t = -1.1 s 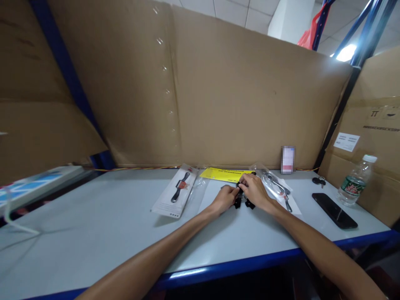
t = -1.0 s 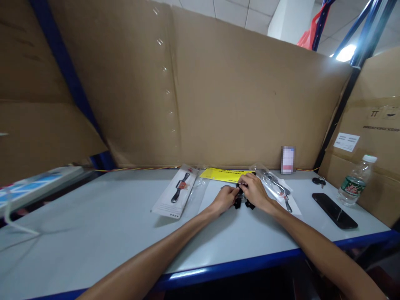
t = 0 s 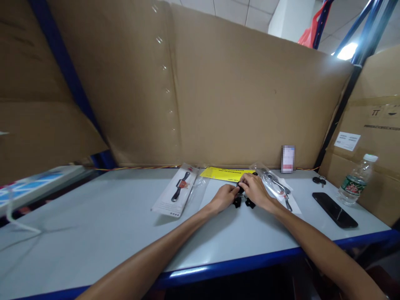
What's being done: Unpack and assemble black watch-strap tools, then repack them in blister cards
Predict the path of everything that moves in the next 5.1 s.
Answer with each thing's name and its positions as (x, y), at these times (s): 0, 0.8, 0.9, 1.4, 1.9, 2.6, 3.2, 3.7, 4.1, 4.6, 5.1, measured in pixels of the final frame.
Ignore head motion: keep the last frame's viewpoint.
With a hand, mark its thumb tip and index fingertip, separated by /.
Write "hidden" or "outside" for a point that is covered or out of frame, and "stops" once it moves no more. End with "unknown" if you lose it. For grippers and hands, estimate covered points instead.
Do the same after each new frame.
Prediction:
black two-handled spokeshave tool: (241, 186) (236, 188) (236, 187) (234, 188) (234, 187) (225, 175) (244, 183) (251, 169) (246, 174) (248, 169) (247, 169)
black two-handled spokeshave tool: hidden hidden hidden hidden hidden (255, 191) (255, 191) (255, 191) (255, 191) (245, 193) (245, 193)
left hand: (240, 187)/(235, 198) (238, 189)/(232, 199) (238, 189)/(232, 198) (237, 187)/(232, 197) (235, 186)/(231, 196) (223, 176)/(222, 185) (235, 180)/(229, 182) (235, 189)/(237, 192) (236, 192)/(237, 195) (239, 194)/(243, 187) (240, 196)/(241, 186)
right hand: (240, 183)/(240, 184) (241, 184)/(238, 185) (241, 186)/(239, 184) (241, 187)/(239, 186) (246, 188)/(243, 187) (259, 170)/(257, 170) (253, 183)/(252, 183) (255, 177)/(255, 180) (251, 182)/(250, 184) (249, 178)/(247, 184) (247, 178)/(246, 179)

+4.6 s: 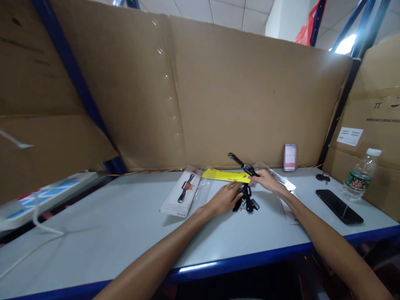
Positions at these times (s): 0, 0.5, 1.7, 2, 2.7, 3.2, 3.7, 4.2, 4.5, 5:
black two-handled spokeshave tool: (247, 168) (247, 169) (251, 180) (246, 178) (251, 193) stops
black two-handled spokeshave tool: (247, 193) (247, 192) (249, 198) (249, 200) (249, 206) stops
white printed product card: (184, 192) (184, 192) (184, 192) (184, 192) (184, 190) (175, 170) (220, 188) (228, 201) stops
clear plastic blister shell: (184, 193) (184, 193) (184, 193) (184, 193) (184, 192) (175, 172) (219, 190) (227, 203) stops
right hand: (251, 178)/(250, 184) (250, 177)/(249, 179) (257, 184)/(255, 181) (250, 183)/(244, 184) (248, 183)/(247, 185) (248, 179)/(247, 182) (253, 166)/(249, 165) (252, 169)/(253, 171) stops

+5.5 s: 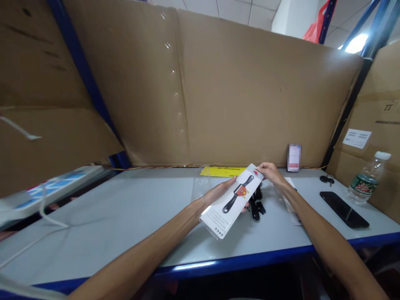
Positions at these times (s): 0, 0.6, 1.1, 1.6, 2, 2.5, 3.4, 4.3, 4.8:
clear plastic blister shell: (234, 198) (233, 199) (233, 200) (234, 201) (233, 198) (234, 198) (233, 200) (233, 203) (230, 207)
right hand: (255, 168)/(259, 172) (258, 169)/(258, 169) (259, 171)/(256, 168) (257, 170)/(252, 166) (257, 171)/(250, 170) (260, 168)/(256, 165) (259, 170)/(256, 168) (260, 168)/(261, 171) (263, 165)/(265, 168)

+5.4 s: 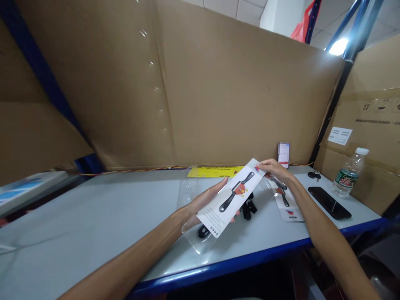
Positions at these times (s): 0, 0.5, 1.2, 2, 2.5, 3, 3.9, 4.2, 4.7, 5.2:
black two-handled spokeshave with blade: (210, 222) (231, 207) (218, 185) (126, 182) (129, 192) (125, 188) (136, 178) (150, 179) (215, 187) (216, 196)
white printed product card: (235, 193) (261, 173) (234, 149) (147, 132) (152, 139) (148, 135) (158, 127) (169, 130) (244, 154) (285, 151)
clear plastic blister shell: (216, 215) (225, 212) (213, 195) (104, 202) (112, 212) (104, 212) (113, 203) (134, 198) (207, 196) (208, 205)
clear plastic blister shell: (274, 182) (274, 182) (269, 182) (206, 182) (189, 187) (165, 185) (173, 180) (168, 182) (158, 185) (158, 185)
left hand: (231, 179)/(246, 190) (238, 183)/(251, 188) (214, 164)/(227, 165) (98, 161)/(141, 156) (107, 171)/(145, 164) (99, 168)/(139, 161) (108, 159)/(147, 153) (130, 158)/(162, 154) (215, 165)/(230, 167) (217, 177)/(228, 175)
right hand: (254, 166)/(261, 174) (274, 153)/(277, 159) (268, 175)/(274, 176) (216, 175)/(218, 166) (198, 182)/(197, 181) (163, 179)/(168, 173) (173, 199)/(171, 199) (217, 181)/(216, 186) (261, 148)/(255, 158) (291, 145)/(288, 151)

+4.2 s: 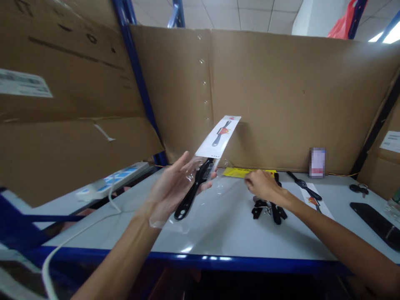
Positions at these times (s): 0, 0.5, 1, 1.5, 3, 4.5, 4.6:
black two-handled spokeshave with blade: (202, 174) (249, 187) (249, 195) (244, 190) (265, 191) (290, 175) (289, 177)
white printed product card: (220, 136) (285, 158) (321, 157) (301, 199) (302, 204) stops
clear plastic blister shell: (193, 187) (259, 193) (258, 199) (245, 193) (276, 187) (217, 177) (213, 178)
left hand: (192, 157)/(211, 154) (250, 167)/(262, 170) (250, 178)/(259, 177) (241, 176)/(250, 176) (262, 176)/(263, 175) (229, 189)/(232, 177) (226, 191)/(230, 179)
right hand: (249, 182)/(248, 187) (293, 153)/(286, 163) (328, 151)/(324, 158) (300, 173)/(303, 177) (263, 184)/(259, 182) (286, 168)/(288, 168) (285, 169)/(287, 169)

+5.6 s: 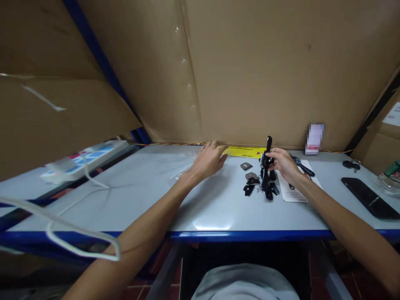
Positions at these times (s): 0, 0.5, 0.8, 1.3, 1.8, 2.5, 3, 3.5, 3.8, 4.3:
black two-handled spokeshave with blade: (266, 162) (258, 162) (253, 157) (253, 159) (252, 160) stops
left hand: (227, 156)/(229, 150) (261, 165)/(260, 174) (253, 161)/(250, 173) (251, 166)/(250, 171) (251, 165)/(248, 176) stops
right hand: (266, 156)/(267, 155) (259, 154)/(263, 153) (258, 153)/(261, 159) (253, 163)/(256, 169) (257, 165)/(251, 162) (258, 167)/(249, 166) (258, 167)/(250, 164) (260, 167)/(253, 166) stops

